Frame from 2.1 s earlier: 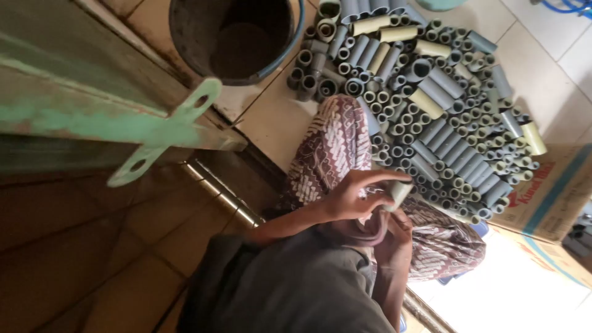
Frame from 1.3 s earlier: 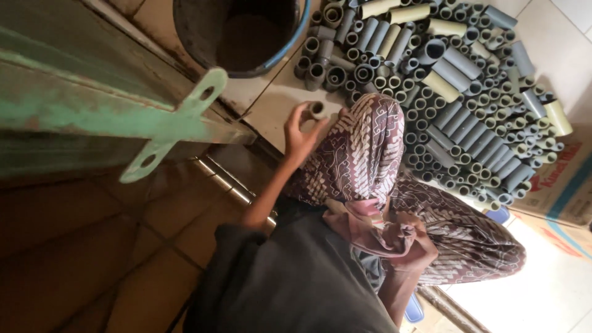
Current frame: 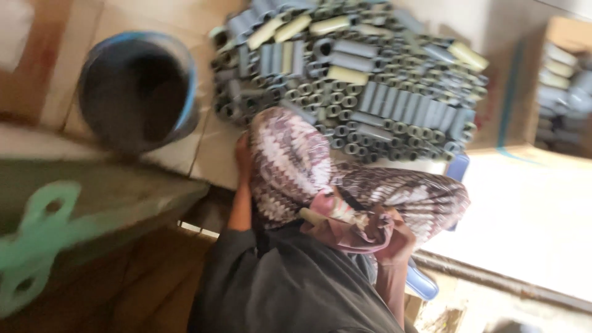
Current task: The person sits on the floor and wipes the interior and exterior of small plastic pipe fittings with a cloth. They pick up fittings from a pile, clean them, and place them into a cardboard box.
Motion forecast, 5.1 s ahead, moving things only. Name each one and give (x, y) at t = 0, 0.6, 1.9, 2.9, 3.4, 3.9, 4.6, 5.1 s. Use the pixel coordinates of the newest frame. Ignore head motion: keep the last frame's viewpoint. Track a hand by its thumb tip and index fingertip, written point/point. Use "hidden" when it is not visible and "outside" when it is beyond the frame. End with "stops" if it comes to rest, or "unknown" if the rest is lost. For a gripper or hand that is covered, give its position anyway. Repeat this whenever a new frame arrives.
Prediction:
pale green pipe fitting: hidden hidden hidden (445, 175) (402, 200) (402, 209) (377, 212) (372, 203)
pink wiping cloth: (352, 227) (504, 277) (487, 233) (478, 212) (434, 218) (416, 227) (395, 230) (390, 230)
left hand: (255, 141)/(250, 127) (259, 105)/(259, 96) (511, 104)/(512, 100) (442, 177)/(448, 155) (401, 206)/(406, 181) (395, 224)/(399, 204) (377, 224)/(386, 199) (378, 219)/(384, 195)
right hand: (392, 222)/(387, 226) (539, 285)/(546, 278) (476, 191)/(475, 187) (480, 204)/(483, 202) (420, 207)/(423, 208) (420, 216)/(421, 217) (407, 216)/(411, 213) (385, 219)/(388, 211)

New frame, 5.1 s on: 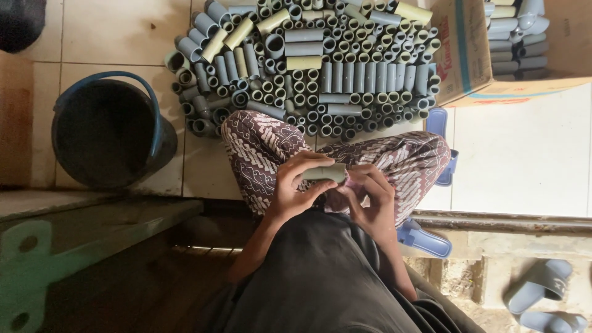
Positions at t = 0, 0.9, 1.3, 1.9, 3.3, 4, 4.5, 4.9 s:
pale green pipe fitting: (325, 173) (344, 184) (348, 187) (326, 175) (336, 174) (336, 171) (344, 168) (340, 179)
pink wiping cloth: (346, 192) (349, 202) (345, 212) (331, 203) (346, 192) (348, 190) (349, 190) (349, 197)
left hand: (335, 186)/(332, 162) (343, 190)/(339, 170) (339, 194)/(339, 197) (326, 184)/(325, 158) (335, 185)/(328, 163) (337, 177)/(333, 153) (343, 176)/(335, 154) (335, 180)/(335, 166)
right hand: (339, 184)/(341, 176) (354, 193)/(357, 191) (358, 199)/(358, 189) (341, 189)/(338, 185) (351, 177)/(353, 177) (362, 168)/(358, 167) (357, 174)/(356, 169) (358, 183)/(356, 178)

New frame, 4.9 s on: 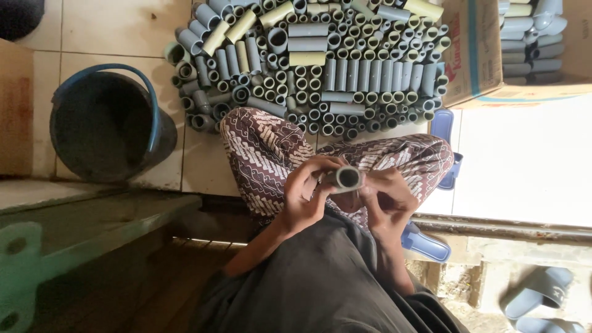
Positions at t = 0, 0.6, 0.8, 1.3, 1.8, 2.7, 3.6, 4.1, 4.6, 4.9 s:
pale green pipe fitting: (343, 179) (341, 178) (332, 175) (343, 180) (340, 183) (338, 173) (332, 172) (322, 157) (325, 161) (333, 161)
pink wiping cloth: (352, 198) (354, 198) (352, 194) (354, 199) (353, 202) (339, 195) (336, 197) (341, 181) stops
left hand: (338, 180)/(339, 166) (344, 193)/(342, 169) (340, 189)/(341, 165) (351, 191)/(359, 174) (337, 189)/(352, 193) (330, 178)/(339, 171) (334, 181)/(331, 161) (330, 165)/(316, 138) (330, 174)/(323, 147) (336, 174)/(334, 152)
right hand: (361, 184)/(360, 179) (371, 179)/(372, 176) (352, 186)/(357, 174) (359, 182)/(360, 185) (352, 189)/(352, 194) (350, 183)/(347, 179) (348, 173)/(345, 180) (367, 168)/(370, 161) (345, 168)/(347, 164) (352, 167)/(350, 170)

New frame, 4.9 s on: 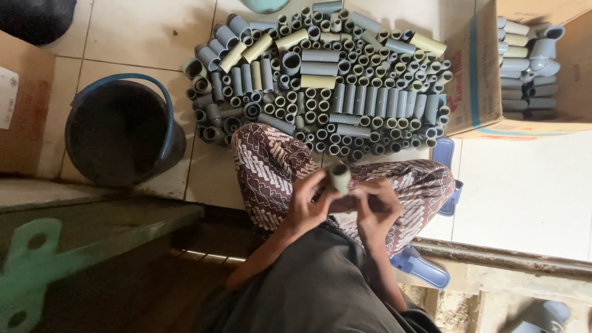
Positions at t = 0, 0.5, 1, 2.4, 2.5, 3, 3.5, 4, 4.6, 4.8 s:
pale green pipe fitting: (340, 179) (338, 189) (310, 187) (242, 152) (241, 150) (250, 150) hidden hidden hidden hidden
pink wiping cloth: (345, 202) (344, 205) (319, 208) (290, 190) (294, 189) (295, 189) (301, 188) (333, 188) (433, 212) (439, 206)
left hand: (343, 191)/(342, 170) (343, 197)/(344, 175) (308, 195)/(308, 177) (249, 152)/(237, 149) (250, 149)/(237, 149) (245, 146)/(246, 150) (258, 151)/(254, 144) (230, 173)/(237, 175) (261, 143)/(259, 140) (304, 155)/(297, 141)
right hand: (359, 186)/(356, 188) (353, 185)/(357, 181) (326, 179)/(328, 175) (307, 176)/(306, 172) (310, 176)/(310, 170) (312, 177)/(311, 171) (319, 176)/(319, 171) (367, 175)/(367, 173) (525, 224)/(537, 233) (511, 212)/(516, 219)

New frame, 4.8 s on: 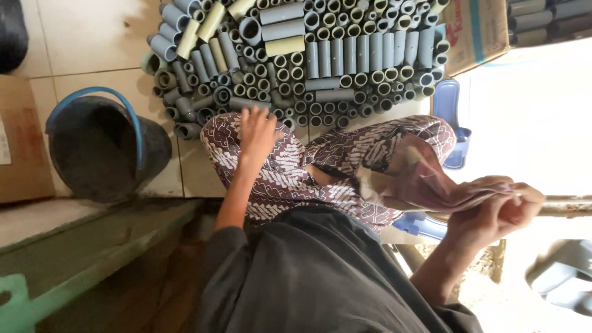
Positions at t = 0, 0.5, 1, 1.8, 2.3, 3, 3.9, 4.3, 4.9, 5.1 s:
blue-gray pipe fitting: hidden hidden hidden hidden hidden outside (478, 32) (343, 127) (323, 173) (319, 176)
pink wiping cloth: (421, 180) (417, 178) (415, 182) (420, 177) (415, 168) (429, 165) (420, 165) (400, 175) (345, 187) (331, 194)
left hand: (283, 135)/(274, 122) (288, 160)/(292, 145) (289, 191)/(296, 190) (313, 194)/(320, 183) (438, 99)/(412, 102) outside (482, 54)/(479, 32) (345, 130)/(340, 118) (326, 183)/(323, 171) (321, 182)/(318, 172)
right hand: (504, 180)/(509, 188) (476, 179)/(478, 180) (465, 188)/(466, 190) (490, 178)/(491, 181) (460, 114)/(461, 116) (460, 108)/(455, 108) (455, 105)/(455, 104) (416, 130)/(418, 129) (329, 182)/(330, 187) (330, 184)/(333, 185)

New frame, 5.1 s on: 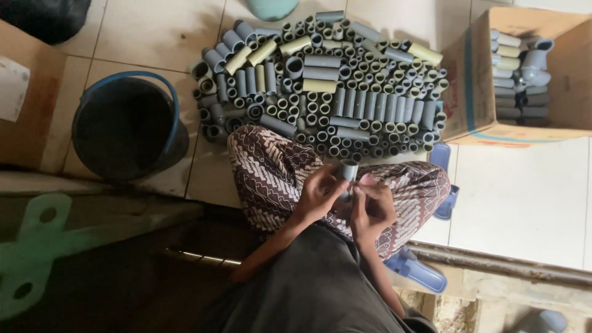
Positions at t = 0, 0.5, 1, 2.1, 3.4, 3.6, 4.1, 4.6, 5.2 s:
blue-gray pipe fitting: (347, 179) (355, 193) (337, 179) (330, 178) (333, 184) (330, 168) (317, 182) (308, 170) (321, 174)
pink wiping cloth: (356, 195) (364, 205) (341, 209) (336, 202) (338, 202) (328, 199) (332, 199) (313, 205) (325, 199)
left hand: (349, 183)/(345, 176) (357, 200)/(353, 191) (339, 192)/(337, 175) (329, 185)/(327, 166) (334, 193)/(330, 178) (325, 179)/(325, 166) (324, 193)/(314, 163) (314, 175)/(303, 154) (322, 183)/(319, 167)
right hand: (357, 186)/(359, 187) (372, 186)/(373, 185) (349, 187)/(350, 189) (345, 185)/(346, 180) (353, 176)/(351, 171) (324, 191)/(325, 187) (341, 188)/(336, 182) (318, 193)/(309, 187) (332, 187)/(334, 180)

